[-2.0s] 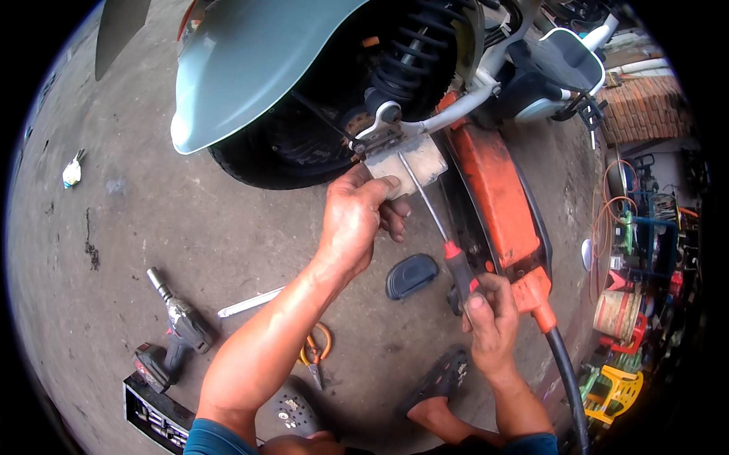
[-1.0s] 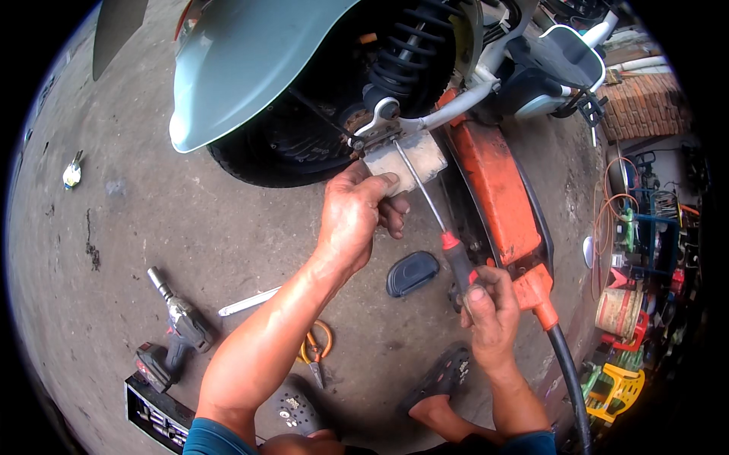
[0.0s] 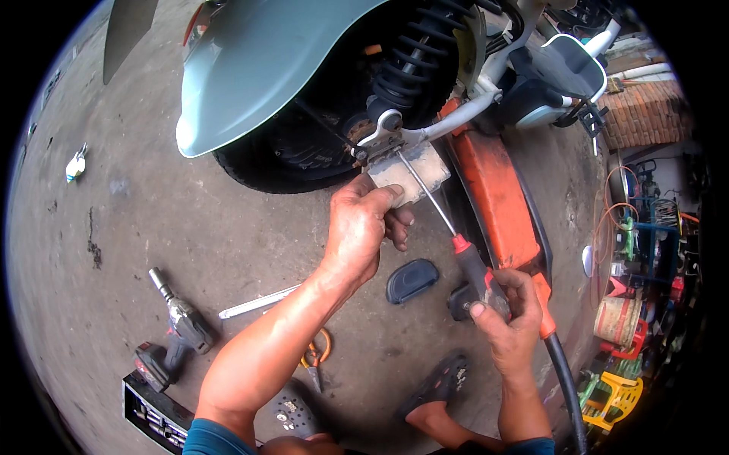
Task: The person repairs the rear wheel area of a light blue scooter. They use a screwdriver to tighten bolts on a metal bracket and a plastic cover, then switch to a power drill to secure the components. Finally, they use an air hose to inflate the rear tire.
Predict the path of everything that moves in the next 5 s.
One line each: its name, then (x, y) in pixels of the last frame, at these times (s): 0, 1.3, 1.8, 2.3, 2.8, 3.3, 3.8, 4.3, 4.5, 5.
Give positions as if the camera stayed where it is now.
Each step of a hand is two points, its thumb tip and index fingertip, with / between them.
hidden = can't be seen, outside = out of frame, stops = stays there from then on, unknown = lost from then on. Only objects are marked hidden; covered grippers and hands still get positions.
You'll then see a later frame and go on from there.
red and black screwdriver: (460, 245) (484, 233) (482, 234) (470, 241) (474, 241) (477, 233) (460, 244) (454, 243) (463, 240) (513, 218)
left hand: (395, 187)/(400, 192) (407, 187)/(411, 190) (408, 188)/(412, 190) (407, 190)/(411, 191) (410, 189)/(413, 192) (404, 186)/(408, 188) (402, 183)/(407, 188) (495, 315)/(477, 299) (504, 296)/(490, 286) (544, 261)/(525, 250)
right hand: (475, 306)/(495, 273) (511, 282)/(523, 256) (531, 258)/(508, 274) (502, 280)/(484, 277) (479, 288)/(496, 264) (485, 275)/(504, 245) (456, 283)/(476, 257) (466, 253)/(454, 272) (486, 198)/(460, 224) (464, 154)/(442, 161)

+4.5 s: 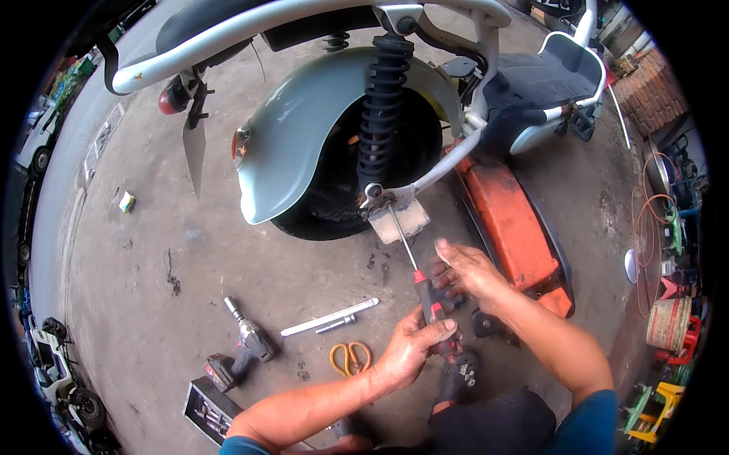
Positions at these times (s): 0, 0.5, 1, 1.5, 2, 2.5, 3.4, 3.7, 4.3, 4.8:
red and black screwdriver: (420, 278) (458, 258) (461, 260) (447, 265) (442, 270) (428, 278) (417, 281) (425, 279) (426, 277) (431, 272)
left hand: (451, 319)/(452, 311) (488, 291)/(482, 281) (472, 296)/(477, 270) (450, 294)/(461, 269) (470, 283)/(455, 268) (449, 283)/(437, 275) (431, 281)/(418, 275) (433, 272)/(422, 270) (378, 234)/(388, 242) (381, 236)/(388, 242)
right hand: (440, 243)/(435, 262) (430, 206)/(418, 214) (428, 209)/(417, 217) (425, 212)/(416, 217) (425, 211)/(415, 219) (415, 219)/(407, 223) (416, 220)/(407, 225) (463, 273)/(452, 261) (439, 324)/(458, 290) (463, 299)/(446, 299)

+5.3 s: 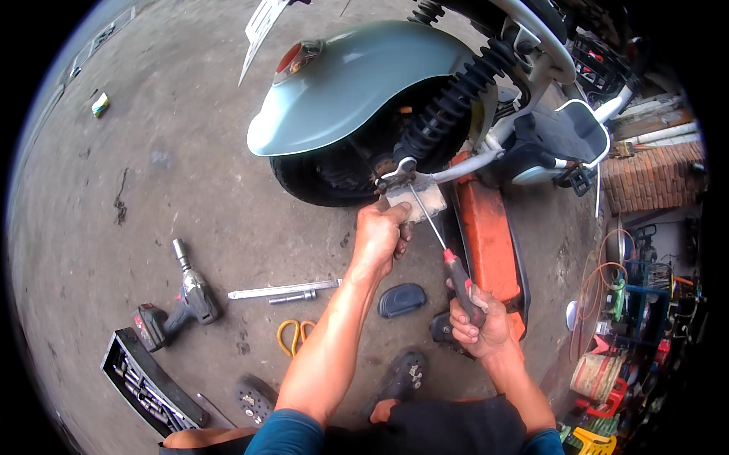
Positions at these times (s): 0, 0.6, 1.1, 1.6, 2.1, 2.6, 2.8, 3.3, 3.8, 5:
red and black screwdriver: (450, 257) (439, 253) (438, 258) (447, 257) (444, 260) (446, 257) (446, 263) (447, 264) (463, 294) (427, 315)
left hand: (406, 205)/(410, 213) (400, 201)/(404, 209) (403, 204)/(406, 212) (404, 206)/(409, 213) (405, 210)/(408, 216) (403, 206)/(406, 215) (407, 213)/(408, 223) (405, 206)/(405, 217) (351, 225)/(350, 229) (371, 257)/(378, 253)
right hand: (464, 292)/(459, 283) (453, 287)/(450, 275) (469, 285)/(437, 290) (474, 288)/(453, 288) (459, 298)/(454, 288) (467, 290)/(455, 287) (468, 295)/(455, 288) (475, 283)/(456, 292) (482, 311)/(466, 315) (446, 342)/(441, 330)

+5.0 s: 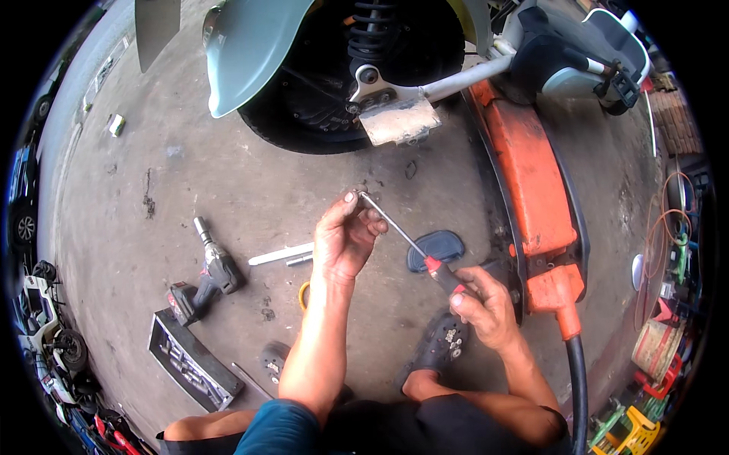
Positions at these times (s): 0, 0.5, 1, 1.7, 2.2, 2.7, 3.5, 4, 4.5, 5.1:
red and black screwdriver: (432, 263) (434, 264) (426, 264) (427, 258) (428, 259) (431, 251) (441, 203) (435, 195) (431, 194) (414, 206)
small metal screw: (361, 193) (359, 192) (356, 180) (356, 177) (354, 179) (363, 149) (375, 115) (371, 112) (367, 111) (361, 112)
left hand: (350, 196)/(360, 192) (349, 196)/(360, 188) (348, 183)/(361, 181) (344, 179)/(355, 175) (344, 183)/(355, 179) (351, 157)/(368, 154) (378, 140)/(391, 142) (376, 140)/(387, 145) (376, 138)/(387, 144) (409, 182)/(417, 199)
right hand: (454, 299)/(454, 283) (455, 299)/(459, 279) (441, 300)/(449, 279) (443, 294)/(453, 272) (444, 297)/(454, 274) (449, 292)/(448, 273) (462, 241)/(460, 236) (458, 230)/(454, 227) (453, 228)/(448, 227) (441, 242)/(418, 254)

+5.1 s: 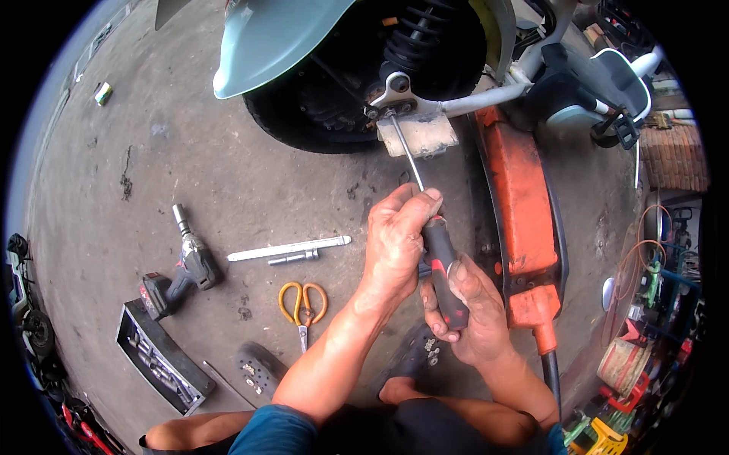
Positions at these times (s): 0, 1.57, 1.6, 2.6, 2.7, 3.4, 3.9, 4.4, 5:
red and black screwdriver: (433, 218) (425, 215) (425, 215) (444, 204) (433, 207) (442, 219) (441, 205) stops
left hand: (430, 193)/(435, 211) (432, 196)/(436, 214) (434, 197)/(438, 213) (455, 219)/(461, 211) (447, 222)/(453, 212) (459, 236)/(439, 239) (459, 214)/(438, 215) (464, 210)/(453, 212) (450, 206)/(450, 207)
right hand: (461, 258)/(430, 267) (452, 280)/(430, 274) (453, 280)/(431, 275) (502, 257)/(450, 282) (491, 263)/(435, 279) (425, 330)/(464, 277) (456, 281)/(454, 252) (475, 278)/(462, 250) (481, 264)/(448, 261)

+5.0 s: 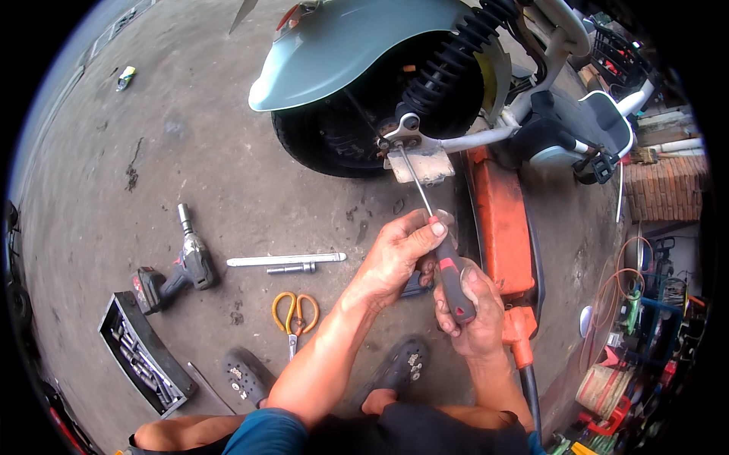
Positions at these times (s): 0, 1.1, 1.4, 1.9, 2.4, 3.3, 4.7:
red and black screwdriver: (436, 226) (346, 334) (326, 379) (326, 379) (326, 379) (326, 379) hidden
cordless impact wrench: (185, 274) (185, 274) (187, 277) (186, 342) (219, 430) (225, 370) (348, 308)
thick steel socket: (183, 213) (183, 213) (183, 213) (195, 262) (161, 342) hidden hidden
long slim socket: (292, 268) (292, 268) (292, 268) (292, 268) (292, 268) (299, 280) (412, 189)
left hand: (449, 225)/(448, 228) (214, 274)/(214, 259) (180, 293)/(167, 263) (155, 360)/(147, 319) (199, 437)/(182, 423) (213, 390)/(202, 352) (386, 309)/(370, 288)
right hand: (471, 273)/(443, 272) (363, 367)/(363, 340) (341, 357)/(337, 330) (194, 279)/(219, 290) (124, 355)/(140, 357) (300, 293)/(308, 284) (441, 201)/(419, 210)

